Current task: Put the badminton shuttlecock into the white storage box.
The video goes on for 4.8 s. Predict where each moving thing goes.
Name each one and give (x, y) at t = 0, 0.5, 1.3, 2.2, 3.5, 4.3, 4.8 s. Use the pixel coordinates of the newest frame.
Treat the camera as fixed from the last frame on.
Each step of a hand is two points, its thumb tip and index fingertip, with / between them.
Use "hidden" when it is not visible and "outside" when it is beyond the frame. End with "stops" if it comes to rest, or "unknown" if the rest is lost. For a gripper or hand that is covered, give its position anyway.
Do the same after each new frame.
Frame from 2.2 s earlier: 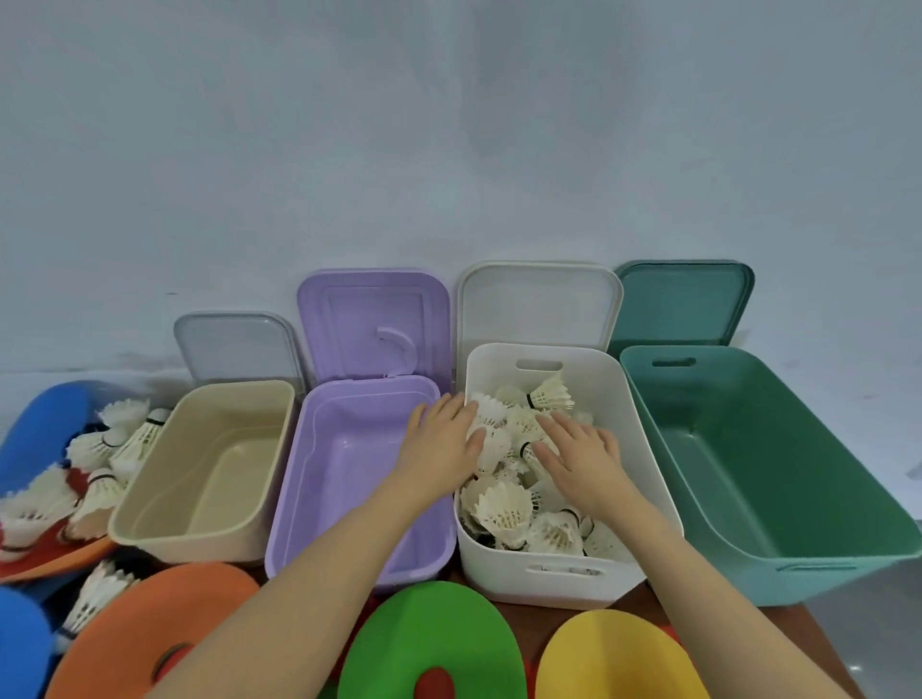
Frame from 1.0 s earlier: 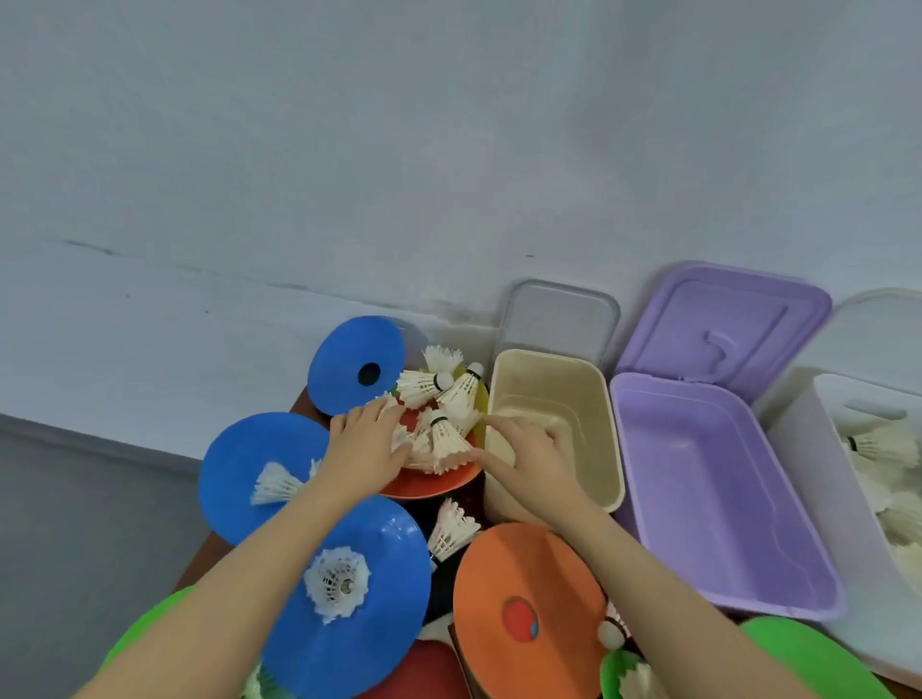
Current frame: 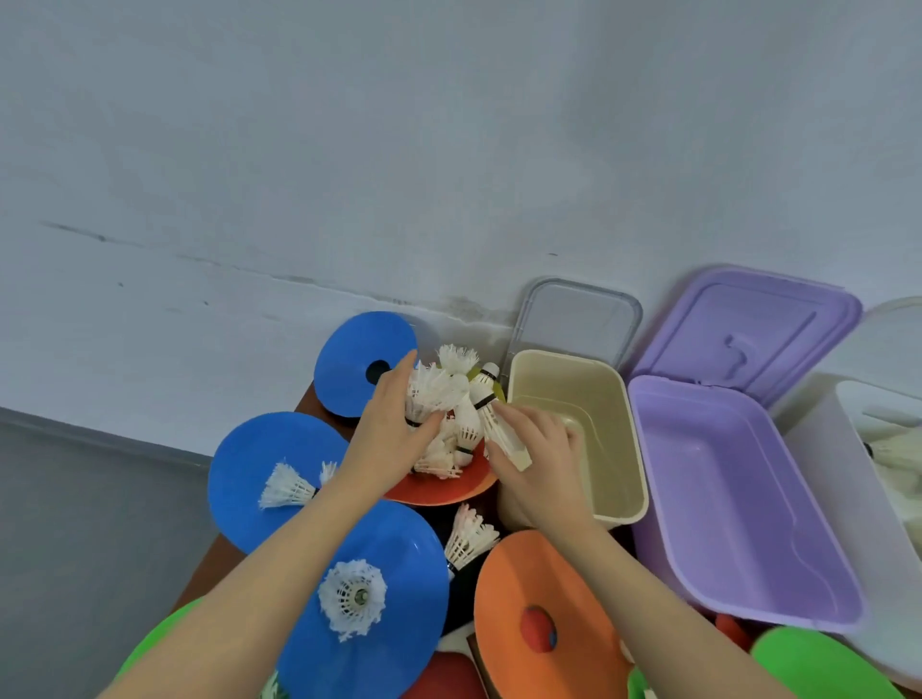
white feather shuttlecock: (429, 392) (664, 418) outside hidden hidden hidden hidden
white feather shuttlecock: (498, 427) (771, 448) outside hidden hidden hidden hidden
white feather shuttlecock: (438, 387) (438, 387) (438, 387) (438, 387) (447, 394) (517, 382) (809, 445)
white feather shuttlecock: (483, 383) (483, 383) (483, 383) (483, 383) (480, 388) (578, 408) (902, 491)
left hand: (446, 405)/(415, 343) (687, 435)/(657, 363) outside (861, 451)/(823, 406) (448, 393)/(442, 370) (523, 394)/(512, 368) (843, 466)/(811, 440)
right hand: (491, 441)/(492, 406) (775, 476)/(772, 432) outside outside/(909, 437) (485, 381)/(486, 353) (600, 410)/(604, 374) (921, 485)/outside

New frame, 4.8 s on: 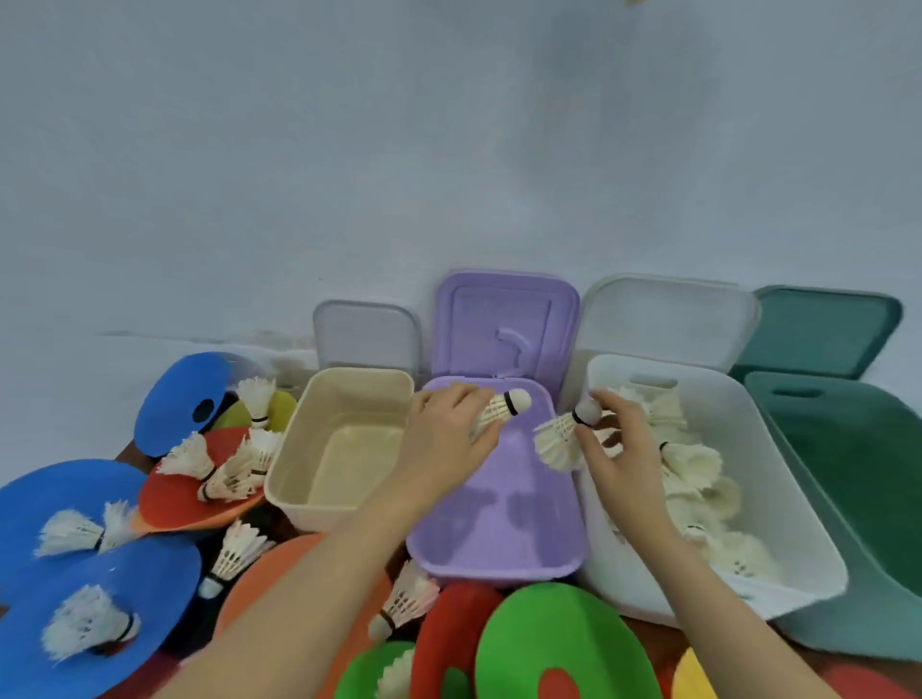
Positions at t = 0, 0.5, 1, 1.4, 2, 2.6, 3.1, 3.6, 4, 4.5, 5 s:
white feather shuttlecock: (498, 409) (652, 415) (640, 410) stops
white feather shuttlecock: (565, 435) (742, 431) hidden hidden hidden hidden hidden hidden hidden hidden hidden
white feather shuttlecock: (187, 458) (187, 458) (187, 458) (187, 458) (187, 458) (206, 450) (205, 432) (301, 387) (551, 408) (644, 461) (644, 466)
white feather shuttlecock: (262, 451) (262, 451) (262, 451) (262, 451) (262, 451) (267, 450) (267, 422) (382, 412) (627, 433) (745, 491) hidden
left hand: (498, 420)/(493, 404) (669, 427)/(655, 405) (636, 456)/(628, 430) (617, 450)/(613, 417) (358, 430)/(364, 404) (196, 458)/(199, 435) (189, 440)/(193, 442) (290, 407)/(295, 409) (554, 432)/(553, 434) (654, 484)/(655, 471) (657, 496)/(632, 470)
right hand: (579, 427)/(586, 394) (734, 422)/(735, 395) (671, 463)/(654, 435) (663, 460)/(651, 430) (443, 428)/(437, 405) (264, 438)/(260, 407) (271, 417)/(251, 397) (396, 414)/(380, 391) (652, 445)/(636, 420) (768, 500)/(747, 469) (726, 517)/(708, 475)

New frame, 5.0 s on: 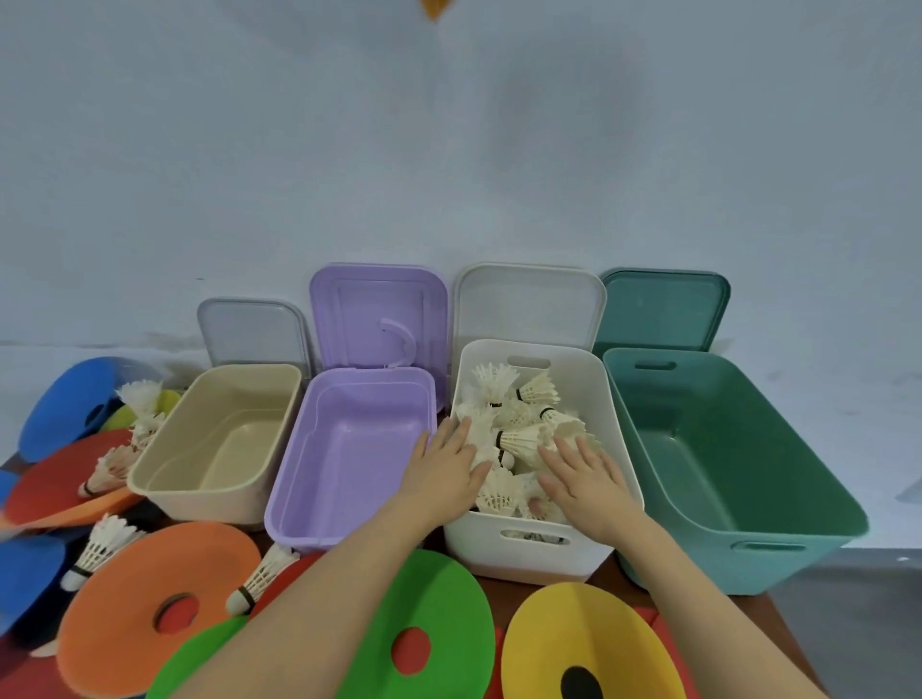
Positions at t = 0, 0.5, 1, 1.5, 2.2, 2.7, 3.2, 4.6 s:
white feather shuttlecock: (108, 471) (108, 471) (108, 471) (110, 470) (121, 458) (120, 409) (326, 390) (476, 397)
white feather shuttlecock: (145, 431) (145, 431) (145, 431) (145, 431) (122, 426) (154, 391) (391, 386) (512, 395)
left hand: (485, 458)/(475, 438) (404, 429)/(403, 402) (162, 446)/(179, 423) (72, 468)/(79, 440) (102, 455)/(109, 429) (110, 414)/(104, 378) (330, 399)/(318, 361) (473, 373)/(471, 346)
right hand: (544, 471)/(539, 437) (469, 438)/(460, 408) (253, 438)/(257, 416) (112, 432)/(126, 402) (123, 407)/(122, 412) (170, 379)/(163, 370) (415, 376)/(404, 369) (528, 374)/(524, 355)

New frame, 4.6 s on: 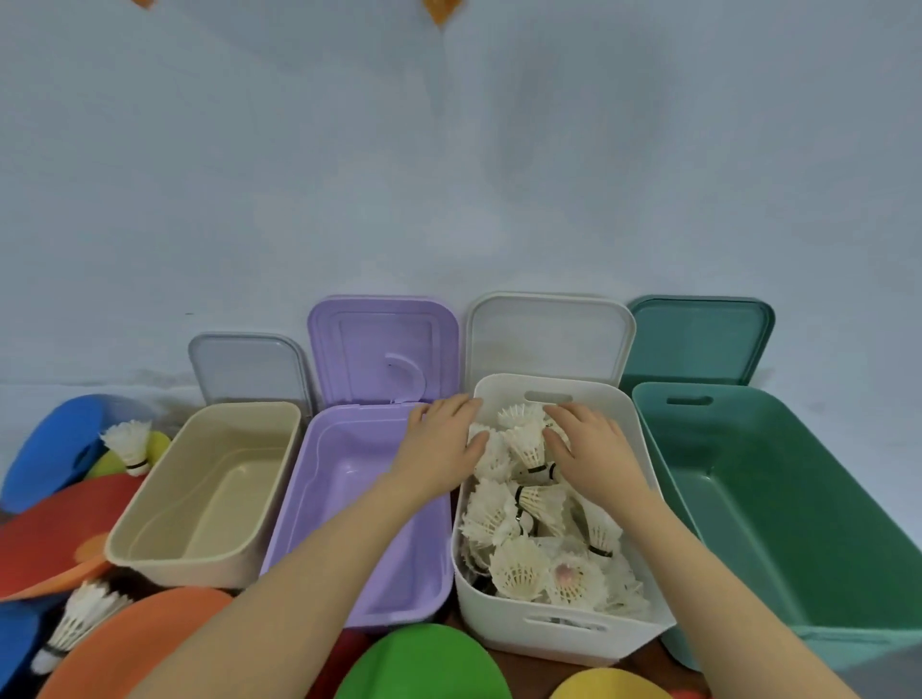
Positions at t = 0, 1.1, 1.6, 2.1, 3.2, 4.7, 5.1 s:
white feather shuttlecock: hidden hidden outside outside (322, 470) (506, 407) hidden
white feather shuttlecock: (128, 445) (128, 445) (112, 451) (62, 458) (406, 477) (561, 430) hidden
left hand: (486, 424)/(483, 390) (7, 487)/(25, 459) outside outside (317, 483)/(315, 466) (495, 397)/(491, 369) (370, 442)/(371, 411)
right hand: (549, 423)/(543, 399) (115, 454)/(118, 426) (102, 458)/(106, 455) (55, 469)/(52, 465) (411, 497)/(412, 484) (568, 418)/(567, 404) (468, 449)/(463, 417)

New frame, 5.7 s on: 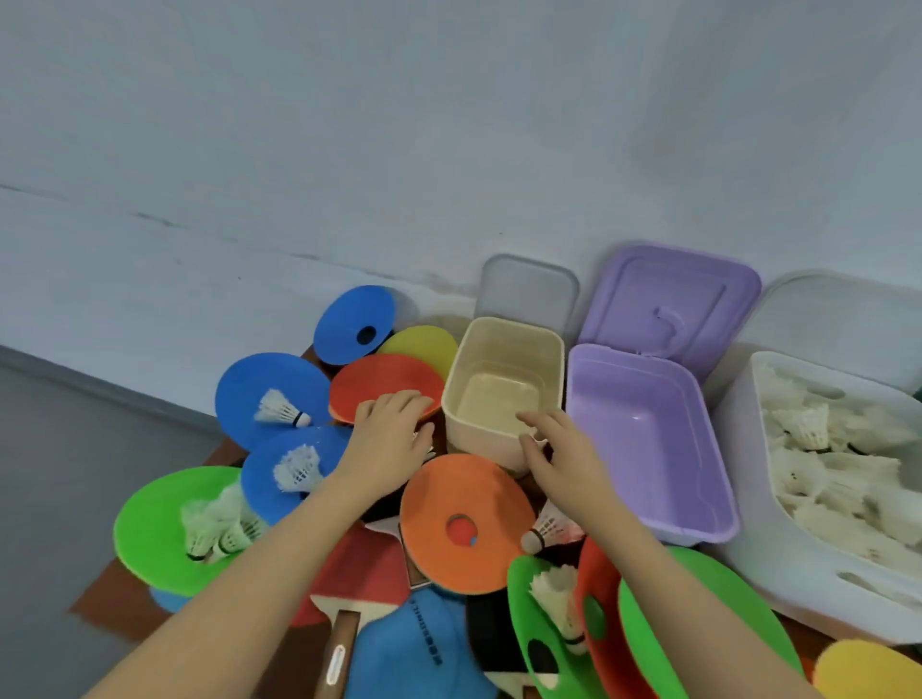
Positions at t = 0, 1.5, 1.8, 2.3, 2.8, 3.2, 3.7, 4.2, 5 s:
white feather shuttlecock: (298, 470) (348, 403) (494, 381) (784, 415) (825, 417) (816, 421) hidden hidden hidden
white feather shuttlecock: hidden (433, 406) (568, 398) (848, 429) (891, 435) (889, 428) hidden hidden hidden
left hand: (431, 424)/(433, 404) (339, 410)/(342, 411) (489, 386)/(485, 388) (772, 412)/(767, 412) (826, 417)/(816, 412) (817, 436)/(814, 413) (795, 416)/(792, 379) (614, 438)/(586, 404) (213, 502)/(223, 465)
right hand: (524, 436)/(516, 415) (447, 414)/(435, 402) (593, 409)/(586, 397) (886, 437)/(876, 423) (912, 444)/(895, 432) (855, 451)/(849, 432) (868, 442)/(854, 419) (695, 449)/(676, 431) (285, 494)/(287, 470)

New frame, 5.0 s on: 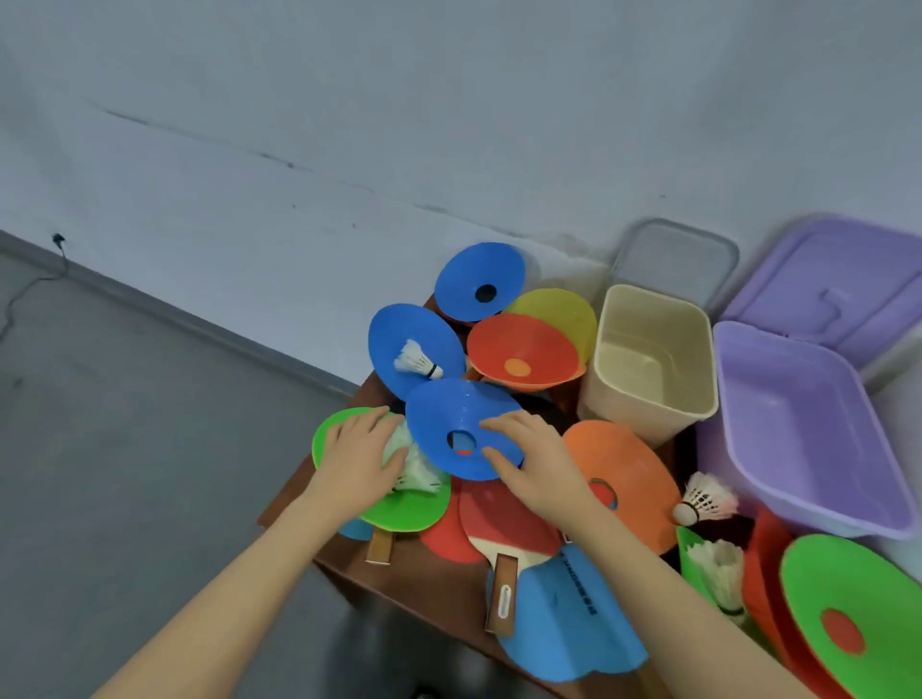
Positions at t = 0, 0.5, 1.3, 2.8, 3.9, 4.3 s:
bunch of white shuttlecocks: (408, 458) (381, 455) (429, 475) (904, 395) outside outside
white feather shuttlecock: (422, 477) (396, 474) (477, 488) outside outside hidden
left hand: (408, 447)/(403, 413) (379, 452)/(378, 433) (411, 490)/(410, 493) (874, 382)/(868, 384) outside outside
right hand: (485, 447)/(479, 424) (413, 476)/(413, 471) (505, 497)/(505, 504) outside outside outside

